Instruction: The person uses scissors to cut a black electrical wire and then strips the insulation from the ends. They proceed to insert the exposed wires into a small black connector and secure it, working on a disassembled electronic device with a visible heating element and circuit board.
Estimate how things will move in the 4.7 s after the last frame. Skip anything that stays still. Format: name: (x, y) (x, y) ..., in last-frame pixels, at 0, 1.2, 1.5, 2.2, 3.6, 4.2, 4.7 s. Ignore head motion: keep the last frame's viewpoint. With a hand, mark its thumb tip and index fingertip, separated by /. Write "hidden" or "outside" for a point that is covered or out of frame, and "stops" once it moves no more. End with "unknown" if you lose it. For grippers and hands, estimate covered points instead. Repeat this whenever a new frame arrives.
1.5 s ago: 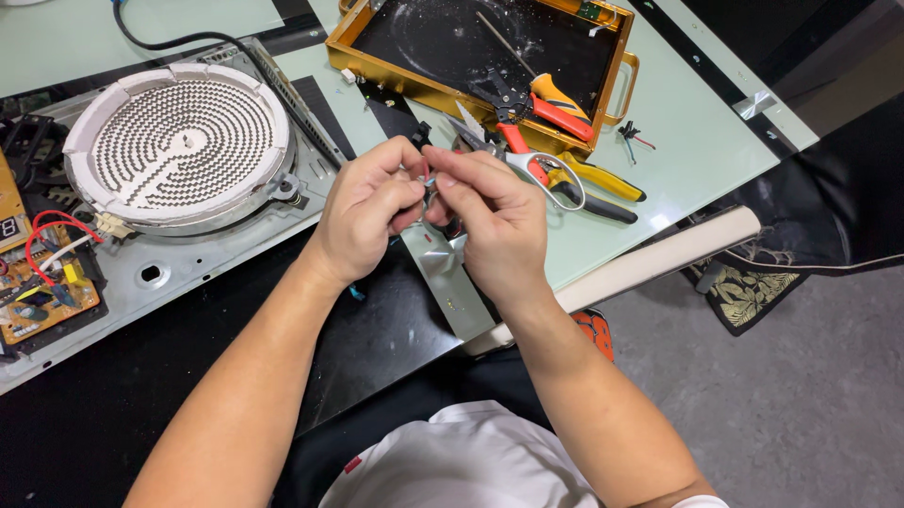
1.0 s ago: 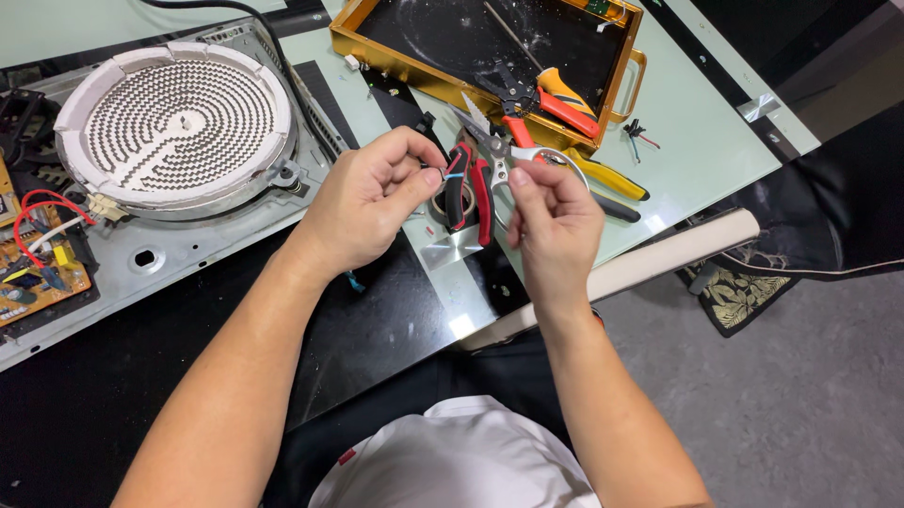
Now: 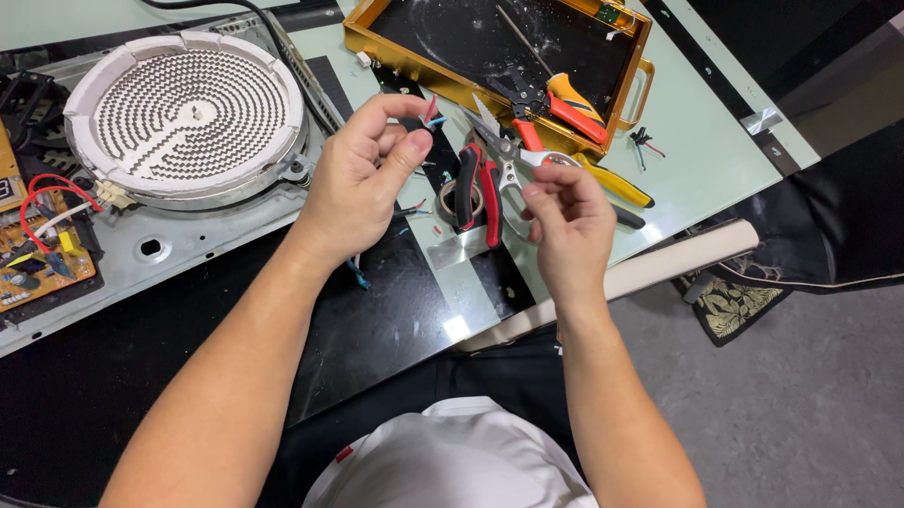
black power cord with red and blue wire ends: (292, 68) (304, 69) (305, 74) (298, 82) (374, 83) (372, 90) (429, 87)
metal cooker chassis with heating element and circuit boards: (141, 175) (141, 175) (141, 175) (141, 175) (162, 191) (148, 194) (142, 200)
left hand: (429, 138)/(431, 117) (419, 148)/(427, 130) (420, 151)/(429, 109) (418, 132)/(416, 109) (208, 282)/(208, 282) (184, 296)/(170, 294) (180, 290)/(161, 288)
right hand: (530, 191)/(538, 177) (493, 203)/(532, 167) (508, 204)/(537, 172) (476, 189)/(483, 156) outside outside outside

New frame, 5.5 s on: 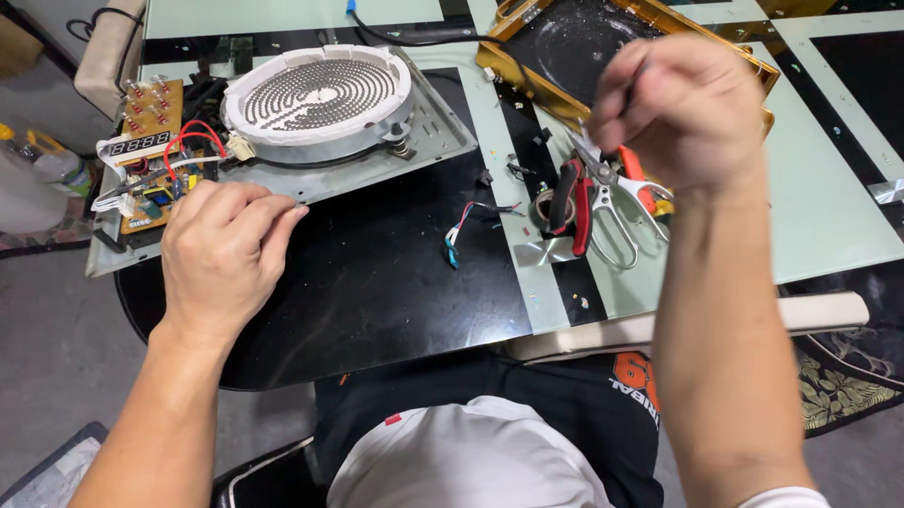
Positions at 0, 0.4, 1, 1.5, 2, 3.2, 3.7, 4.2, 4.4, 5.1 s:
black power cord with red and blue wire ends: (516, 63) (508, 85) (460, 81) (448, 74) (447, 119) (432, 116) (435, 123) (419, 33) (412, 39) (412, 39)
metal cooker chassis with heating element and circuit boards: (282, 144) (271, 136) (254, 132) (270, 132) (264, 135) (258, 121) (255, 128) (250, 129) stops
left hand: (299, 212)/(284, 213) (298, 200)/(282, 199) (296, 182)/(274, 192) (281, 244)/(245, 253) (172, 218)/(204, 213) (194, 199)/(212, 179) (203, 206)/(218, 185) (206, 209)/(219, 181) (199, 208)/(215, 179) (192, 210)/(207, 176)
right hand: (636, 88)/(619, 93) (430, 250)/(420, 244) (296, 203)/(288, 203) (288, 200)/(273, 185) (278, 194)/(270, 193) (281, 184)/(276, 161) (286, 187)/(304, 151) (305, 192)/(317, 164) (330, 215)/(338, 168) (372, 164)/(372, 145)

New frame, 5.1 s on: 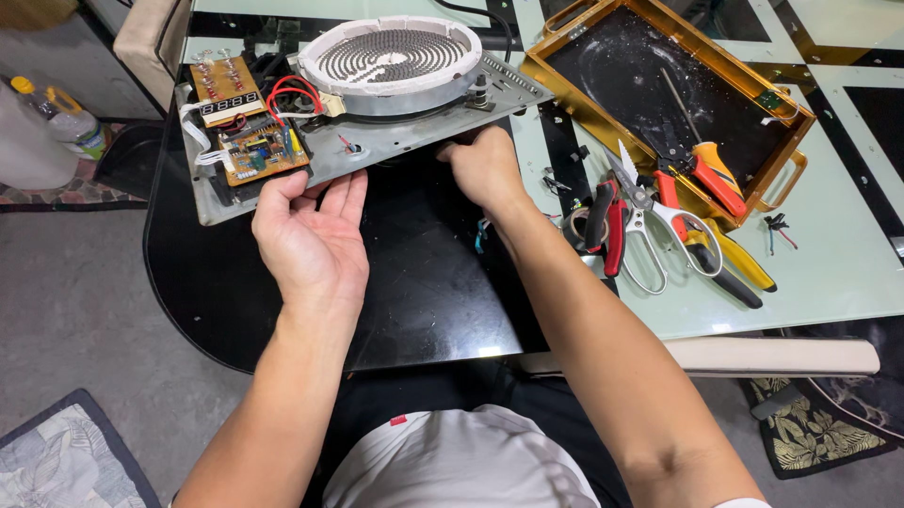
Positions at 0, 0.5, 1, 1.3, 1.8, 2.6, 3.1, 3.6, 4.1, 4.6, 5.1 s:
black power cord with red and blue wire ends: (506, 31) (506, 31) (506, 31) (506, 31) (506, 31) (478, 139) (488, 166) (509, 161) stops
metal cooker chassis with heating element and circuit boards: (352, 104) (348, 104) (347, 105) (346, 107) (346, 107) (347, 106) (357, 114) (366, 119) stops
small black rubber grommet connector: hidden hidden hidden hidden (432, 174) (396, 184) (461, 237) (472, 249) (446, 246) (422, 235) (416, 233)
left hand: (295, 175)/(305, 144) (291, 175)/(302, 146) (289, 173)/(301, 145) (291, 174)/(304, 148) (289, 173)/(302, 147) (288, 173)/(304, 153) (299, 181)/(310, 206) (331, 214)/(345, 213) (445, 258)/(434, 230) (409, 238)/(422, 222) (403, 233)/(422, 221)
right hand: (443, 152)/(442, 134) (451, 139)/(459, 122) (430, 127)/(448, 113) (441, 132)/(444, 122) (427, 191)/(422, 164) (392, 205)/(398, 182) (460, 261)/(459, 234) (462, 273)/(472, 244) (443, 267)/(446, 234) (445, 251)/(445, 231) (450, 241)/(468, 233)

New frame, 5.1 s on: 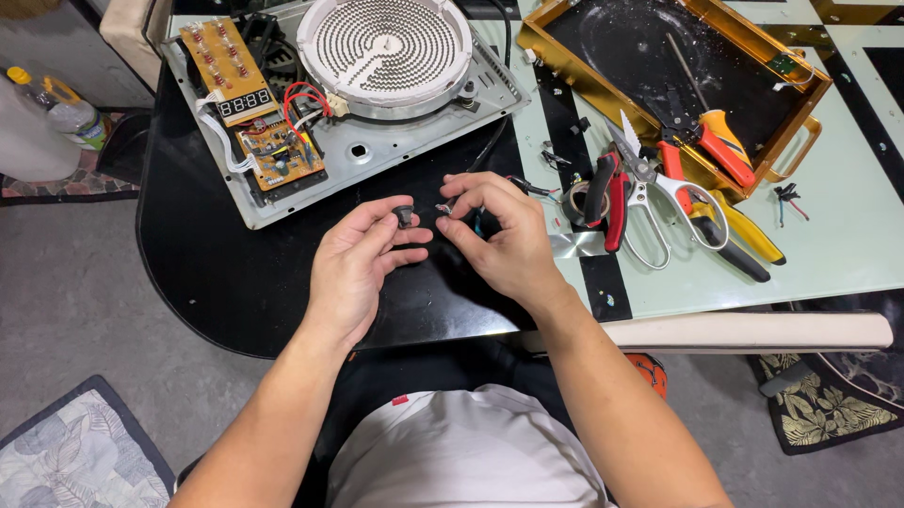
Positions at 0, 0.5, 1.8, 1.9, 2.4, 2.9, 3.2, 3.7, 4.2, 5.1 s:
black power cord with red and blue wire ends: (497, 135) (494, 134) (548, 93) (549, 91) (551, 96) (541, 109) stops
small black rubber grommet connector: (404, 216) (404, 216) (417, 221) (417, 223) (421, 229) (423, 234) (424, 232) (428, 230) (431, 235) (502, 243)
left hand: (391, 216)/(411, 202) (388, 217)/(404, 207) (413, 229)/(408, 206) (416, 232)/(410, 207) (429, 247)/(421, 209) (430, 252)/(419, 212) (431, 250)/(420, 212) (429, 244)/(421, 211) (427, 239)/(426, 217) (488, 246)/(487, 240)
right hand: (439, 224)/(457, 215) (441, 222)/(458, 218) (703, 88)/(692, 88) (711, 75)/(699, 77) (655, 103)/(650, 100) (624, 160)/(709, 106) (625, 175)/(709, 131) (626, 183)/(701, 153) (575, 193)/(632, 146) (493, 265)/(517, 223)

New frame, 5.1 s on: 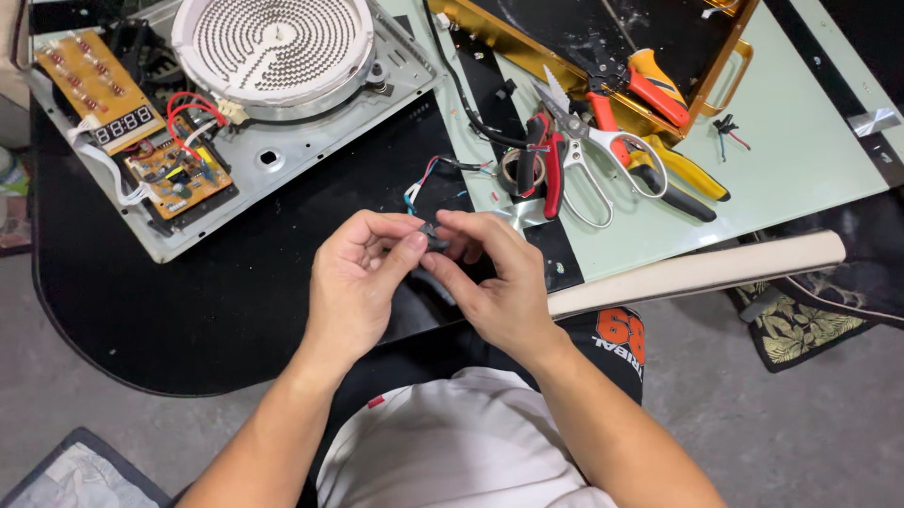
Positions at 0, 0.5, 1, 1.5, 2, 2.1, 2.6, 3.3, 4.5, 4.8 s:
small black rubber grommet connector: (431, 234) (472, 230) (471, 221) (471, 218) (459, 208) (459, 209) (468, 199) (470, 191) (475, 188) (477, 188)
short black wire piece with blue terminals: (434, 159) (434, 159) (434, 159) (455, 164) (405, 164) (406, 169) (407, 173) (426, 173) (423, 172) (441, 178)
left hand: (417, 240)/(417, 233) (435, 185)/(428, 166) (452, 184)/(455, 154) (455, 181)/(457, 151) (417, 174)/(416, 155) (420, 179)/(418, 160) (416, 185)/(416, 164) (412, 182)/(419, 166) (432, 185)/(440, 167) (437, 186)/(434, 172)
right hand: (426, 258)/(440, 212) (469, 242)/(477, 216) (464, 238)/(473, 210) (466, 236)/(474, 211) (463, 222)/(463, 201) (464, 221)/(462, 199) (466, 218)/(466, 186) (464, 212)/(469, 174) (467, 201)/(482, 175) (467, 200)/(486, 173)

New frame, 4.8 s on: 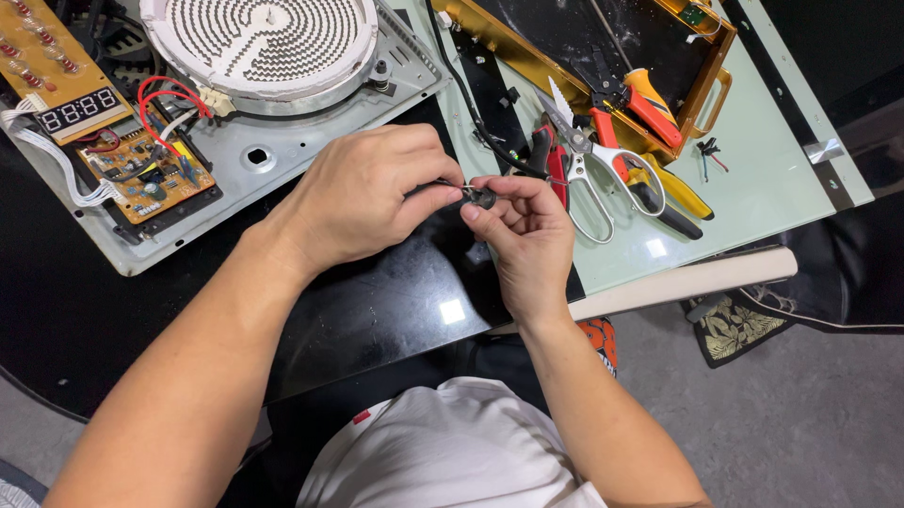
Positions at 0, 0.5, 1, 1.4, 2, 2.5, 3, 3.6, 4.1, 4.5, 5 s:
short black wire piece with blue terminals: (441, 182) (454, 182) (468, 190) (473, 190) (471, 191) (421, 155) (421, 170) (425, 224) (433, 226) (448, 228) (448, 228)
left hand: (453, 197)/(450, 182) (457, 197)/(459, 178) (459, 198)/(455, 185) (449, 203)/(457, 191) (448, 197)/(455, 186) (436, 169)/(431, 154) (437, 185)/(435, 171) (423, 237)/(422, 225) (434, 246)/(430, 227) (454, 224)/(469, 180) (460, 189)/(468, 173)
right hand: (472, 209)/(494, 184) (475, 207)/(497, 182) (471, 211)/(490, 185) (466, 213)/(485, 185) (472, 214)/(480, 186) (469, 213)/(476, 177) (464, 214)/(481, 178) (460, 222)/(474, 184) (467, 221)/(477, 185) stops

